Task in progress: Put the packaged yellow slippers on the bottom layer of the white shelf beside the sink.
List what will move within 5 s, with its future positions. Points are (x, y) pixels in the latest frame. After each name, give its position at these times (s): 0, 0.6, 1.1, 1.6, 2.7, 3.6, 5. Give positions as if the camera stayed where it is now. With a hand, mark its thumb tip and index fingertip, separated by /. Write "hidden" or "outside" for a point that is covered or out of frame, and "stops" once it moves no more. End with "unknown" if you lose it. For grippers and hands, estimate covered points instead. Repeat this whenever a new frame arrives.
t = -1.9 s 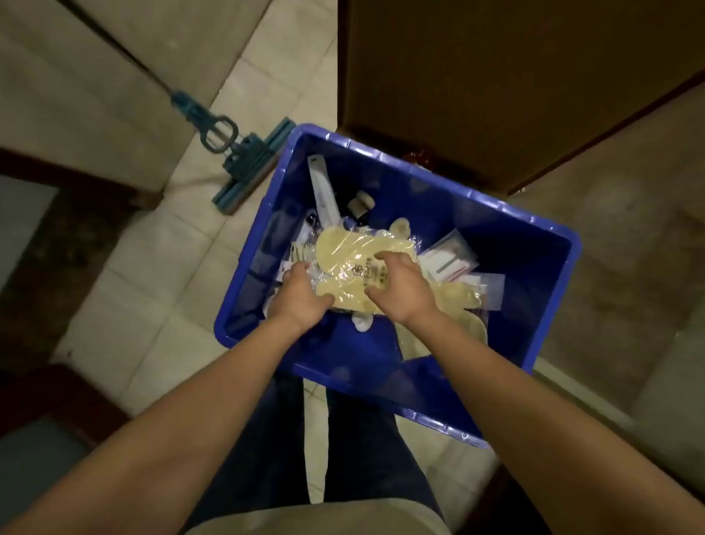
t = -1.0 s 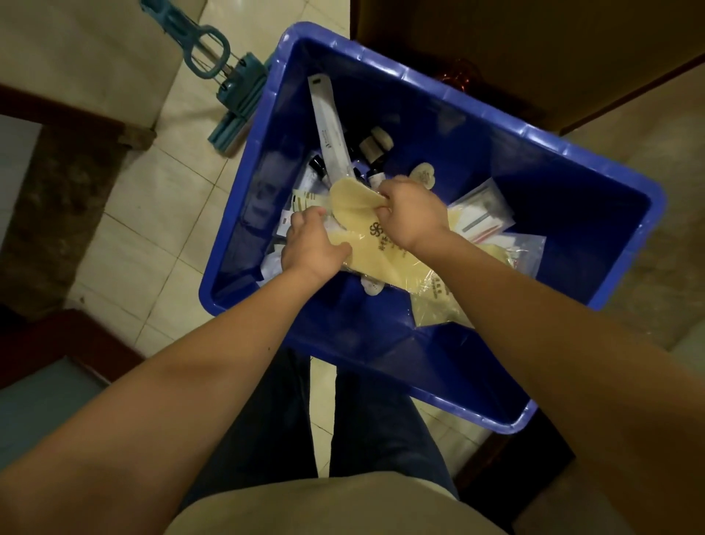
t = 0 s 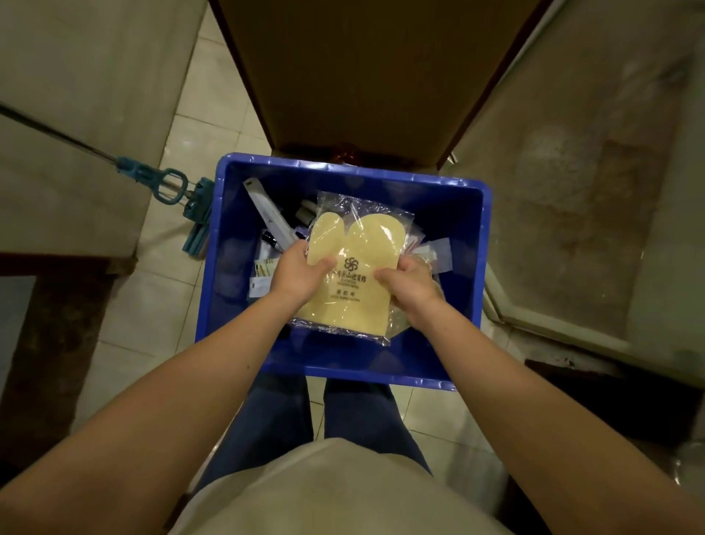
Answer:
packaged yellow mitt-shaped slipper: (350, 268) (343, 267) (339, 264) (333, 242) (312, 302) hidden hidden
packaged yellow mitt-shaped slipper: (405, 309) (402, 291) (393, 294) (376, 294) (324, 378) outside outside
left hand: (334, 254)/(324, 251) (323, 253)/(321, 250) (316, 255)/(321, 249) (308, 239)/(317, 228) (335, 315)/(342, 304) outside outside
right hand: (377, 272)/(376, 263) (410, 272)/(410, 254) (414, 281)/(404, 259) (386, 277)/(372, 279) (383, 308)/(369, 286) outside outside

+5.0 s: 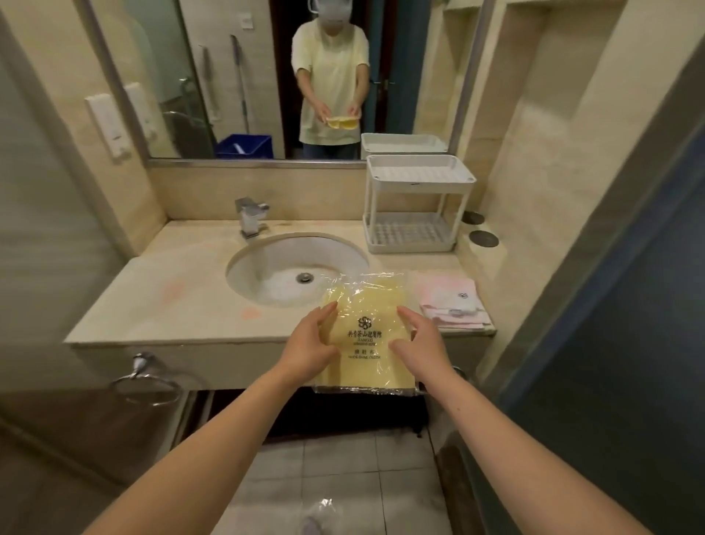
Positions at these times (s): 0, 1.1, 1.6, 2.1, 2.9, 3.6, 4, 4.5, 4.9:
packaged yellow mitt-shaped slipper: (366, 334) (411, 238) (409, 226) (399, 225) (392, 229) (395, 221) (392, 226) stops
left hand: (332, 356)/(335, 301) (392, 245)/(393, 224) (397, 227)/(389, 212) (387, 225)/(381, 209) (384, 236)/(373, 220) (398, 235)/(394, 221) (383, 247)/(383, 232) (315, 262)/(316, 247) (234, 290)/(230, 274)
right hand: (395, 345)/(399, 306) (421, 249)/(435, 227) (414, 230)/(424, 215) (404, 226)/(413, 211) (395, 236)/(399, 227) (407, 230)/(407, 217) (404, 249)/(407, 236) (339, 265)/(342, 247) (261, 283)/(255, 261)

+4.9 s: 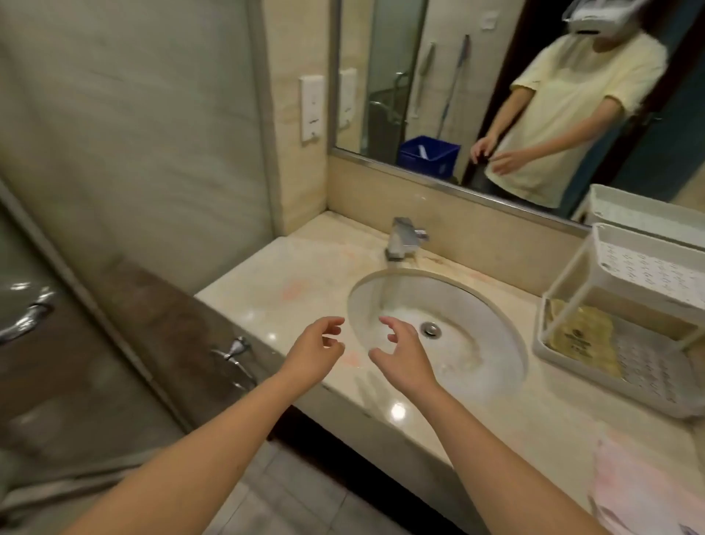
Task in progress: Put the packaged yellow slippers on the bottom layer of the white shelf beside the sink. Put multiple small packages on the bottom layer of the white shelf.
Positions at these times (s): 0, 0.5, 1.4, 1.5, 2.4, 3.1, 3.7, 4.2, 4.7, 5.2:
left hand: (339, 342)/(344, 319) (227, 382)/(221, 356) outside outside outside outside outside outside outside outside
right hand: (372, 349)/(378, 316) (276, 367)/(257, 335) outside/(2, 533) outside outside outside outside outside outside outside

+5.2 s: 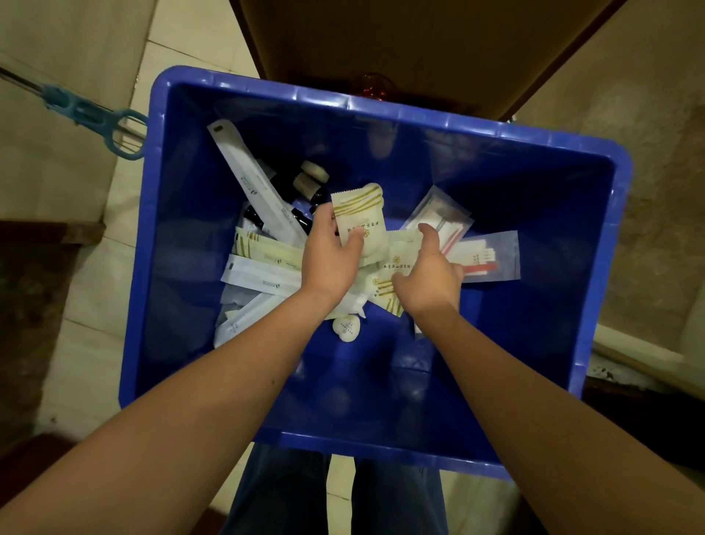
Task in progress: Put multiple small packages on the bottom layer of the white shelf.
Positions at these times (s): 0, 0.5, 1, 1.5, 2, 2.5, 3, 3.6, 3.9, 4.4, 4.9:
small cream striped packet: (360, 222) (342, 229) (399, 293) (632, 492) outside outside outside outside outside outside outside
small cream striped packet: (398, 263) (430, 266) outside hidden hidden hidden hidden outside outside outside outside
left hand: (358, 230)/(349, 211) (339, 229)/(322, 187) (386, 307)/(386, 239) outside outside outside outside outside outside outside outside
right hand: (404, 274)/(422, 225) (437, 269)/(433, 252) (608, 330)/(604, 316) outside outside outside outside outside outside outside outside

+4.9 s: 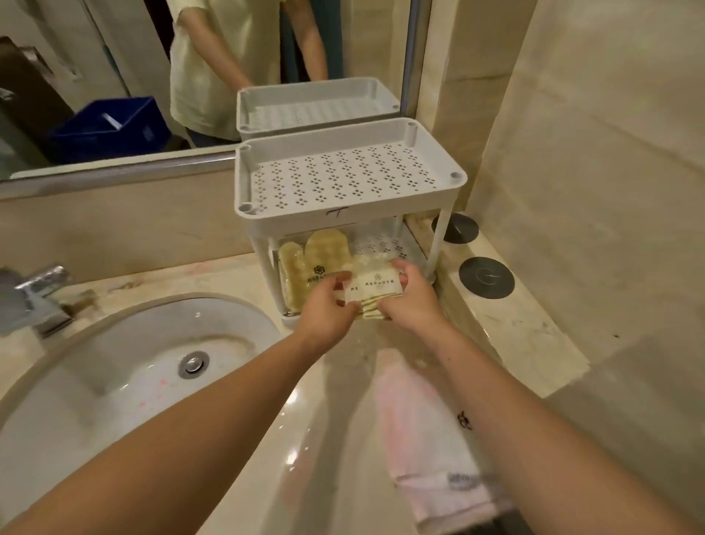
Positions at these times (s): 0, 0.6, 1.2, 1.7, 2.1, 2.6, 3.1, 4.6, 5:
small cream striped packet: (352, 288) (358, 251) (355, 249) hidden hidden hidden hidden hidden hidden
small cream striped packet: (378, 285) (375, 247) (370, 246) (369, 252) (369, 252) (369, 252) (369, 252) hidden hidden
left hand: (358, 301)/(348, 273) (355, 264)/(349, 243) (348, 258)/(349, 246) (348, 273)/(350, 248) (310, 342)/(312, 308) (88, 522)/(94, 470) outside unknown
right hand: (380, 306)/(391, 259) (383, 254)/(386, 228) (374, 250)/(377, 237) (374, 261)/(379, 242) (351, 334)/(361, 299) (171, 491)/(192, 425) outside unknown

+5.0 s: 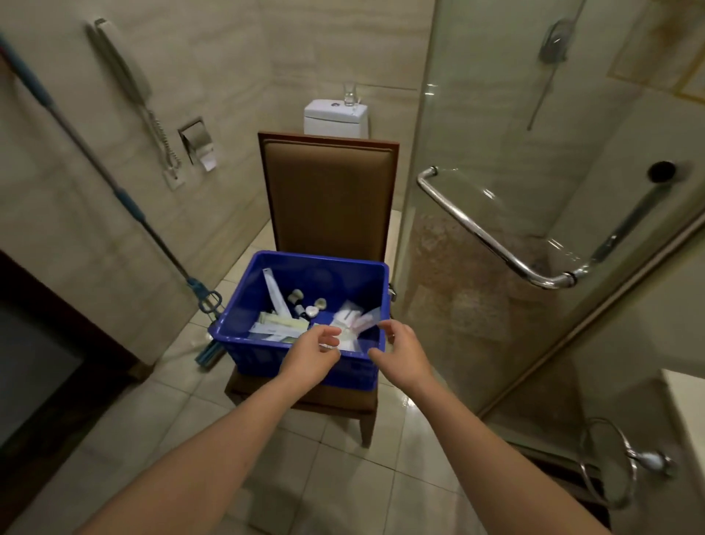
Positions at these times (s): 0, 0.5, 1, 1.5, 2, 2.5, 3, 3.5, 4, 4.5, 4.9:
small cream striped packet: hidden (325, 337) (325, 337) (325, 337) (323, 338) (319, 316) (306, 313) (307, 317) (304, 313) (294, 294) (302, 278)
small cream striped packet: hidden hidden (336, 334) (336, 334) (336, 334) (336, 334) (336, 334) (330, 337) (331, 331) (322, 304) (317, 285)
left hand: (336, 349)/(340, 331) (295, 334)/(296, 316) (293, 310)/(296, 299) (305, 317)/(308, 308) (309, 324)/(312, 316) (312, 317)/(308, 312) (304, 313)/(301, 312) (305, 315)/(302, 315) (303, 313)/(301, 311) (292, 294)/(291, 291) (299, 275)/(304, 277)
right hand: (369, 347)/(376, 321) (329, 328)/(335, 304) (323, 305)/(329, 293) (324, 320)/(330, 311) (326, 333)/(327, 326) (322, 314)/(324, 315) (329, 316)/(322, 313) (334, 327)/(325, 320) (330, 317)/(323, 317) (324, 289)/(320, 283) (318, 268)/(316, 261)

